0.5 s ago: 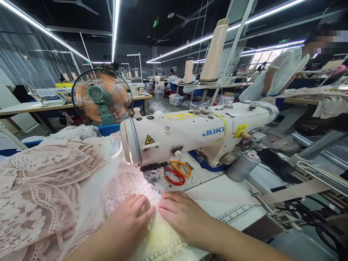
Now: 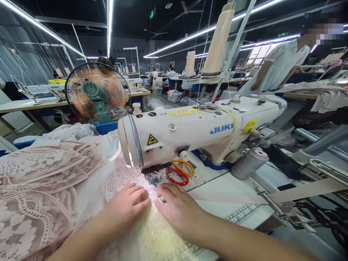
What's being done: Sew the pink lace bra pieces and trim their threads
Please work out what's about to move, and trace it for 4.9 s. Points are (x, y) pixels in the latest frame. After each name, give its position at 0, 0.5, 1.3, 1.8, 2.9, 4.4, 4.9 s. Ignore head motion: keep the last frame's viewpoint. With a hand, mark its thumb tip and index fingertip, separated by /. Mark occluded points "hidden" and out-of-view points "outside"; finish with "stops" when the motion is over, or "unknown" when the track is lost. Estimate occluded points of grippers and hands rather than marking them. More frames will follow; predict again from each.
pink lace bra piece: (119, 210) (117, 209) (119, 215) (126, 228) (139, 218) (139, 210) (138, 207)
left hand: (143, 206)/(152, 205) (138, 189)/(147, 188) (130, 201)/(140, 199) (129, 181)/(131, 183) (129, 191)/(140, 180) (127, 189)/(125, 171) (125, 176)/(120, 174)
right hand: (165, 211)/(158, 207) (156, 192)/(154, 194) (168, 213)/(160, 211) (144, 235)/(149, 243) (160, 205)/(158, 207) (168, 219)/(144, 191) (167, 221)/(147, 188)

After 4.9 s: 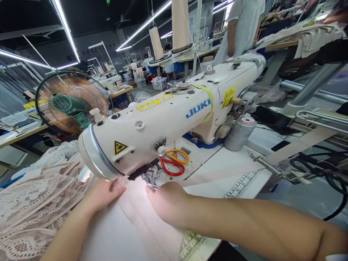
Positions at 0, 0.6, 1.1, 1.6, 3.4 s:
pink lace bra piece: (142, 210) (140, 202) (137, 199) (132, 193) hidden
left hand: (122, 185)/(118, 184) (160, 246)/(167, 236) (158, 241)/(162, 223) (145, 219)/(152, 207) unknown
right hand: (172, 216)/(147, 189) (191, 229)/(179, 228) (187, 220)/(175, 221) (179, 209)/(165, 206) (169, 202)/(154, 192)

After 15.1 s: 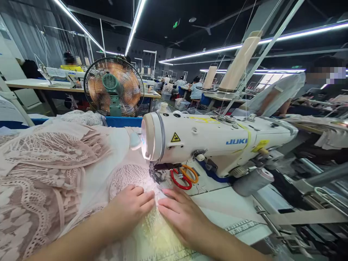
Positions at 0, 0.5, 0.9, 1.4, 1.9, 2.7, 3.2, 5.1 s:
pink lace bra piece: (124, 197) (123, 195) (122, 196) (123, 198) (130, 209) (139, 209) (139, 204) (144, 198)
left hand: (146, 211)/(153, 206) (146, 191)/(152, 191) (143, 179)/(150, 180) (137, 186)/(143, 190) (138, 170)/(132, 175) (136, 188)/(145, 179) (133, 177)/(145, 170) (132, 169)/(131, 164)
right hand: (169, 219)/(157, 210) (164, 208)/(152, 196) (163, 205)/(151, 193) (167, 206)/(156, 198) (142, 246)/(136, 215) (164, 208)/(162, 209) (167, 203)/(158, 198) (175, 230)/(156, 205)

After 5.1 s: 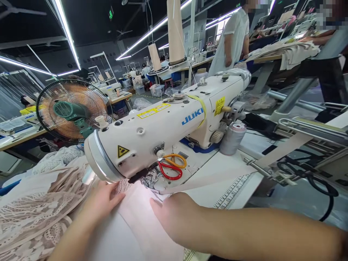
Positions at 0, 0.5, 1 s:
pink lace bra piece: (142, 214) (138, 209) (135, 204)
left hand: (121, 191)/(120, 185) (158, 244)/(166, 230) (156, 247)/(164, 235)
right hand: (181, 229)/(156, 214) (192, 235)/(178, 230) (183, 219)/(173, 222)

